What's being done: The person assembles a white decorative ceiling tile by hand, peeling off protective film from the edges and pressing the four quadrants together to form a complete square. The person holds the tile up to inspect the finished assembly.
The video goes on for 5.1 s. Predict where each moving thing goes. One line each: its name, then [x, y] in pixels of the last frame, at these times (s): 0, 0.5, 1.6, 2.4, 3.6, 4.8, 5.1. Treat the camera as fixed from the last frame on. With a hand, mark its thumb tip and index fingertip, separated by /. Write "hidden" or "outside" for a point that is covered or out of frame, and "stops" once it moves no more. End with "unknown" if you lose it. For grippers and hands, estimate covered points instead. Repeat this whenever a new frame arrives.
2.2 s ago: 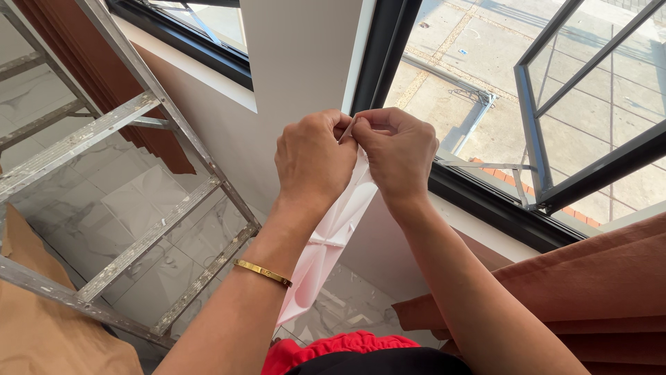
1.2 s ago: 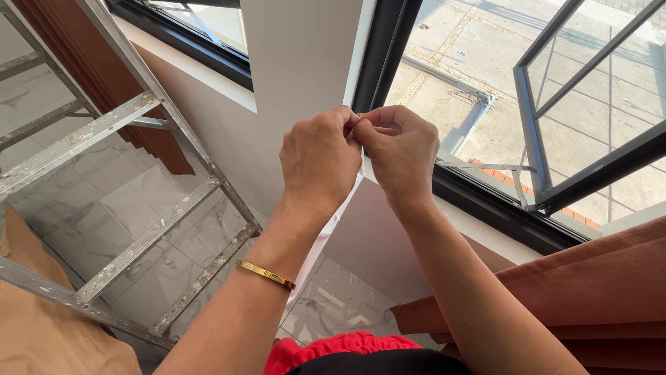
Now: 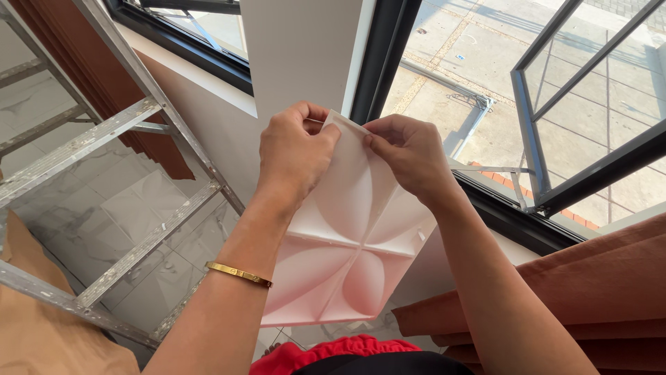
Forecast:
left hand: [334, 130]/[330, 122] [342, 139]/[345, 127] [345, 136]/[346, 130] [349, 134]/[347, 130] [360, 137]/[356, 138] [368, 144]/[364, 140] [366, 146]/[364, 141]

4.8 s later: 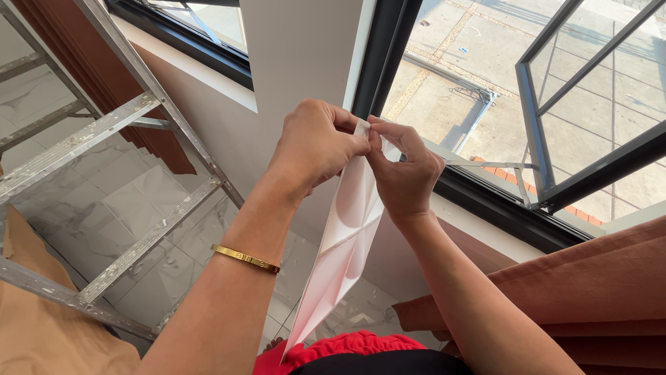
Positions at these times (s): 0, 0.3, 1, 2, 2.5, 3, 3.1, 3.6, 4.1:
white decorative ceiling tile: [347, 233] [347, 233] [349, 231] [352, 233] [368, 232] [366, 237] [367, 248] [374, 254] [369, 246]
left hand: [370, 142]/[367, 137] [368, 143]/[367, 138] [366, 146]/[365, 141] [379, 141]/[364, 141] [323, 124]/[333, 120] [339, 125]/[341, 128] [343, 140]/[341, 138] [348, 155]/[352, 144] [341, 147]/[355, 137]
right hand: [369, 130]/[376, 129] [371, 129]/[375, 129] [372, 132]/[377, 129] [358, 133]/[381, 133] [483, 131]/[488, 134] [388, 131]/[384, 126] [392, 130]/[386, 125] [396, 153]/[392, 135] [390, 146]/[393, 134]

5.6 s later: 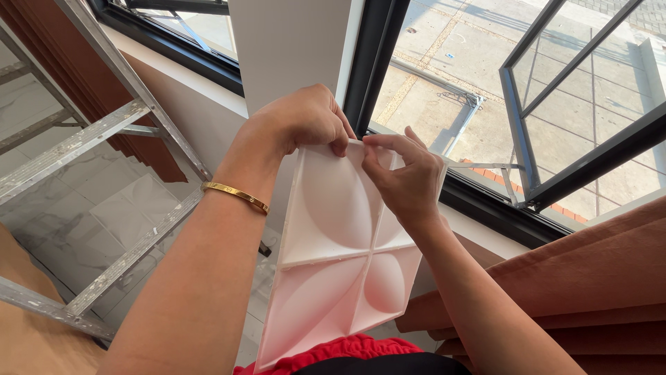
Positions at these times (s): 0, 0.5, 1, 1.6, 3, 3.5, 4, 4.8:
white decorative ceiling tile: [360, 249] [359, 247] [347, 232] [359, 242] [346, 228] [342, 232] [345, 230] [344, 223]
left hand: [334, 152]/[351, 143] [335, 150]/[350, 142] [300, 139]/[314, 125] [315, 164]/[317, 144] [346, 148]/[342, 137] [342, 149]/[338, 139] [341, 145]/[336, 133] [329, 142]/[328, 132]
right hand: [370, 145]/[367, 142] [370, 140]/[372, 140] [454, 139]/[481, 124] [380, 145]/[372, 140] [358, 137]/[363, 130] [361, 135]/[362, 127] [351, 136]/[360, 131] [356, 129]/[364, 127]

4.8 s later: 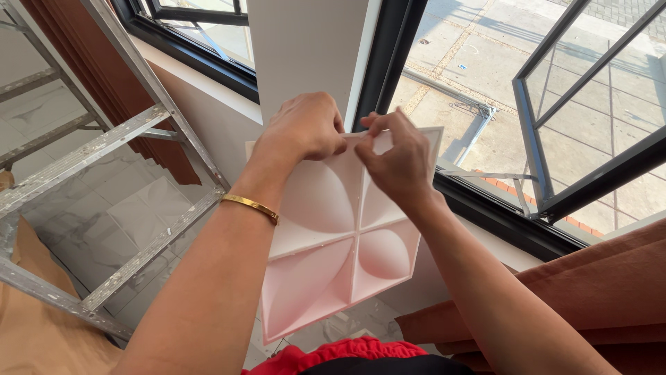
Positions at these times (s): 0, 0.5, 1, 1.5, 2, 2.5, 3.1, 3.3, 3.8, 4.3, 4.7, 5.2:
white decorative ceiling tile: [352, 229] [357, 208] [386, 207] [365, 205] [356, 213] [356, 211] [355, 214] [355, 215] [357, 219] [348, 227] [354, 224] [360, 212]
left hand: [339, 149]/[338, 138] [304, 145]/[303, 139] [340, 167]/[327, 150] [348, 120]/[354, 103] [365, 124]/[365, 107] [366, 126]/[368, 114] [369, 126]/[368, 117] [370, 127]/[369, 116] [370, 131]/[371, 120] [362, 142]/[367, 129] [360, 143]/[363, 135] [306, 140]/[300, 125]
right hand: [366, 136]/[374, 134] [440, 146]/[456, 117] [411, 133]/[412, 115] [395, 124]/[417, 87] [370, 105]/[370, 100] [374, 109]/[372, 112] [374, 112]/[374, 114] [374, 112]/[373, 116] [376, 114]/[373, 118] [374, 120]/[374, 121] [372, 125]/[372, 130] [476, 138]/[474, 141]

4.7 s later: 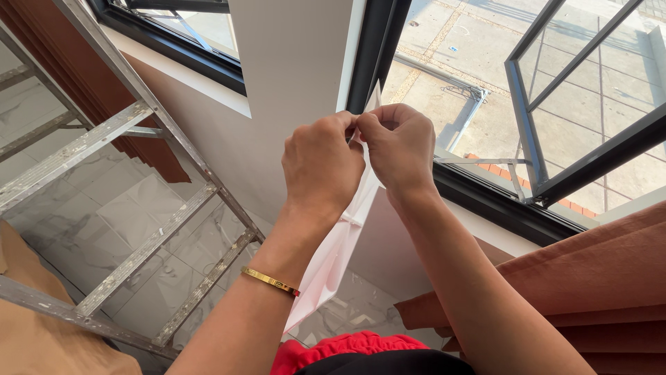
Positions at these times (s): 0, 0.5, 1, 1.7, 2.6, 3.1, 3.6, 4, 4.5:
white decorative ceiling tile: [350, 220] [355, 207] [357, 164] [413, 189] [403, 164] [438, 159] [433, 158] [430, 156] [426, 156]
left hand: [353, 136]/[355, 128] [297, 135]/[290, 120] [265, 126]/[252, 109] [364, 191]/[352, 182] [386, 202]/[376, 189] [412, 202]/[403, 191] stops
right hand: [364, 117]/[365, 122] [471, 127]/[469, 131] [426, 177]/[435, 176] [458, 242]/[464, 242] [400, 215]/[398, 222] [419, 214]/[418, 222] [419, 213]/[415, 219] stops

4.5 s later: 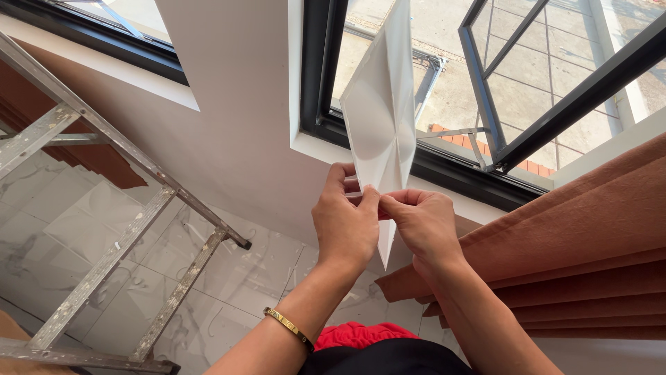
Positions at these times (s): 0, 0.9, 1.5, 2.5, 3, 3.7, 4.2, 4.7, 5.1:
white decorative ceiling tile: [385, 135] [379, 138] [373, 144] [377, 135] [372, 137] [360, 165] [343, 188] [326, 216] [347, 198]
left hand: [369, 185]/[363, 174] [369, 187]/[360, 175] [360, 190]/[352, 183] [364, 184]/[357, 171] [358, 181]/[349, 172] [306, 173]/[308, 175] [314, 133]/[323, 132] [328, 133]/[341, 114] [353, 139]/[361, 119]
right hand: [380, 194]/[378, 203] [370, 196]/[377, 203] [372, 201]/[372, 209] [369, 192]/[373, 205] [381, 193]/[373, 199] [527, 203]/[524, 216] [392, 126]/[434, 41] [383, 102]/[388, 66] [373, 113]/[369, 113]

